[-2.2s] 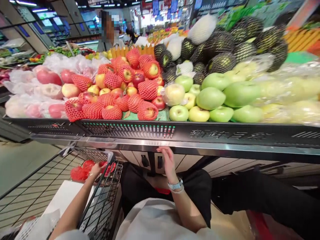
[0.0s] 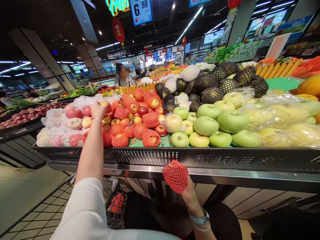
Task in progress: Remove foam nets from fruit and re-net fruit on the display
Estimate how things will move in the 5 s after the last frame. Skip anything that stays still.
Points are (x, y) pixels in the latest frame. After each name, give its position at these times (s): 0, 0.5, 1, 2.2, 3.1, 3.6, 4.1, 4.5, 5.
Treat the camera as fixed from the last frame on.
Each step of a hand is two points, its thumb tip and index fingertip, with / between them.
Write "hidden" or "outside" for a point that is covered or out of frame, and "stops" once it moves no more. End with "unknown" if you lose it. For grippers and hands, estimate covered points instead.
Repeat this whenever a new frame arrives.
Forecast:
red foam net: (175, 176) (169, 187) (162, 185) (152, 176) (162, 184) (159, 186) (158, 191) (159, 192) (160, 184)
red-yellow apple: (105, 107) (152, 176) (156, 180) (156, 177) (164, 181) (160, 182) (159, 190) stops
left hand: (111, 104)/(106, 107) (140, 167)/(152, 166) (155, 195)/(156, 170) (147, 167)/(153, 167) (154, 173)/(166, 177) (160, 181)/(163, 175) (162, 185)/(164, 184) (157, 176)/(166, 180) (157, 172)/(166, 181)
right hand: (172, 183)/(176, 163) (158, 195)/(163, 171) (153, 196)/(156, 173) (166, 185)/(165, 174) (154, 193)/(166, 170) (160, 181)/(163, 168) (162, 185)/(153, 180) (166, 191)/(161, 172) (177, 193)/(166, 172)

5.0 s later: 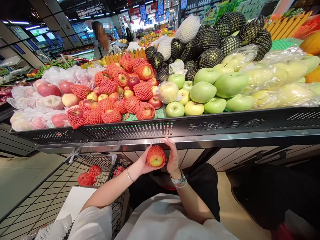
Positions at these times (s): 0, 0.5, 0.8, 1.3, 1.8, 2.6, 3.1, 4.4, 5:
red foam net: (156, 154) (152, 158) (153, 151) (122, 110) stops
red-yellow apple: (156, 158) (153, 160) (154, 153) (122, 109) (123, 113) stops
dark red apple: (133, 81) (133, 81) (133, 81) (133, 81) (133, 81) (133, 81) (133, 81) (133, 81) (121, 71)
left hand: (152, 144)/(161, 151) (150, 143)/(158, 150) (149, 149)/(153, 143) (129, 115)/(119, 100) (131, 121)/(124, 103) unknown
right hand: (172, 157)/(161, 141) (156, 157)/(148, 149) (174, 158)/(163, 141) (173, 146)/(170, 140) (169, 147)/(166, 142) (163, 147)/(159, 147) (149, 157)/(143, 156) unknown

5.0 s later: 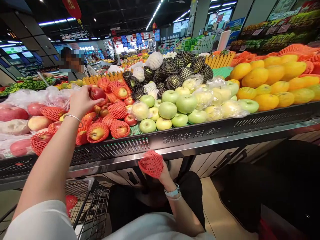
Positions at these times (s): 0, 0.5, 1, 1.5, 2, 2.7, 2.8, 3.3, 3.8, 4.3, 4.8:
red foam net: hidden (146, 171) (139, 169) (136, 169) (128, 168) (132, 167) (134, 167) (135, 170) (142, 169) (135, 169) (138, 175)
dark red apple: (97, 94) (124, 162) (132, 168) (135, 169) (131, 167) (134, 165) (135, 165) (137, 167) (143, 166) (135, 167) (138, 175)
left hand: (107, 101)/(91, 90) (123, 175)/(124, 157) (133, 176)/(133, 162) (128, 168)/(136, 161) (125, 160)/(131, 160) (128, 160)/(135, 159) (128, 160)/(136, 159) (130, 162)/(140, 163) (133, 164)/(143, 167) (133, 166)/(136, 159) (138, 167)/(142, 168)

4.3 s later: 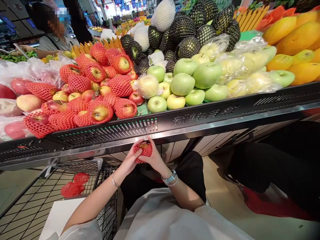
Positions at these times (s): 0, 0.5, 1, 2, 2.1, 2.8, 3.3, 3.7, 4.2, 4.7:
red foam net: (143, 151) (147, 157) (145, 155) (146, 154) (146, 153) (145, 153) (148, 158) (145, 159) (144, 164) (95, 74)
dark red apple: (143, 149) (147, 157) (145, 155) (145, 154) (146, 153) (145, 153) (148, 158) (145, 157) (145, 163) (94, 74)
left hand: (142, 149)/(144, 142) (145, 149)/(150, 150) (136, 144)/(149, 148) (143, 147)/(148, 150) (144, 148)/(149, 149) (143, 150)/(146, 147) (141, 147)/(148, 149) (150, 167)/(145, 150) (152, 178)/(137, 147) (104, 83)/(91, 60)
right hand: (139, 157)/(147, 136) (150, 152)/(144, 144) (149, 148)/(145, 144) (142, 166)/(143, 142) (141, 163)/(144, 141) (154, 148)/(151, 138) (149, 147)/(146, 142) (155, 153)/(148, 146) (156, 162)/(151, 145) (152, 153)/(146, 146)

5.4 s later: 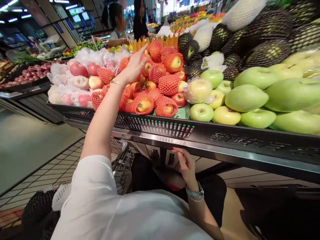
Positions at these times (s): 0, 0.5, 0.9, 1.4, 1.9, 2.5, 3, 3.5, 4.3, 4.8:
apple in red foam net: (98, 99) (106, 120) (105, 121) (103, 81) (118, 83) (119, 81) (116, 79) stops
red foam net: hidden hidden hidden hidden hidden hidden hidden (107, 151) (159, 152) (168, 160)
left hand: (146, 65)/(147, 55) (110, 126)/(104, 118) (104, 118)/(105, 115) (98, 66)/(99, 74) (115, 70)/(116, 71) (122, 85)/(116, 74) (90, 119)/(81, 113) (113, 151)/(111, 149) (144, 169)/(152, 166) (156, 176)/(165, 177)
right hand: (180, 153)/(174, 150) (170, 151)/(165, 149) (152, 156)/(148, 156) (165, 151)/(161, 150) (164, 152)/(160, 152) (162, 152)/(158, 152) (167, 152)/(162, 152) (152, 155)/(149, 156) (164, 157)/(160, 160) (165, 157)/(162, 155)

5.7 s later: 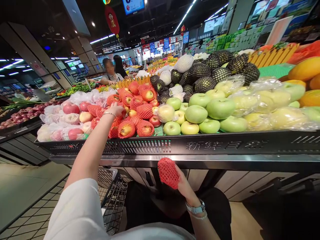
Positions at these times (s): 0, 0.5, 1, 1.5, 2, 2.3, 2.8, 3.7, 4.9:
red foam net: (169, 173) (166, 168) (170, 160) (176, 166) (170, 174) (167, 172) (167, 170) (166, 168) (160, 165)
red apple: (122, 115) (121, 112) (126, 105) (126, 126) (156, 163) (159, 165) (162, 168) (165, 169) (161, 164)
left hand: (124, 114)/(125, 114) (125, 115)/(123, 109) (133, 110)/(119, 104) (133, 135)/(123, 116) (159, 168)/(160, 155) (165, 176)/(164, 158) (166, 174)/(165, 160) (157, 177)/(159, 161) (154, 161)/(161, 162)
right hand: (165, 178)/(165, 161) (163, 174)/(164, 157) (172, 162)/(170, 154) (180, 167)/(173, 159) (162, 180)/(165, 162) (157, 181)/(159, 164) (161, 172)/(161, 158) (157, 175)/(167, 155) (158, 175)/(168, 156)

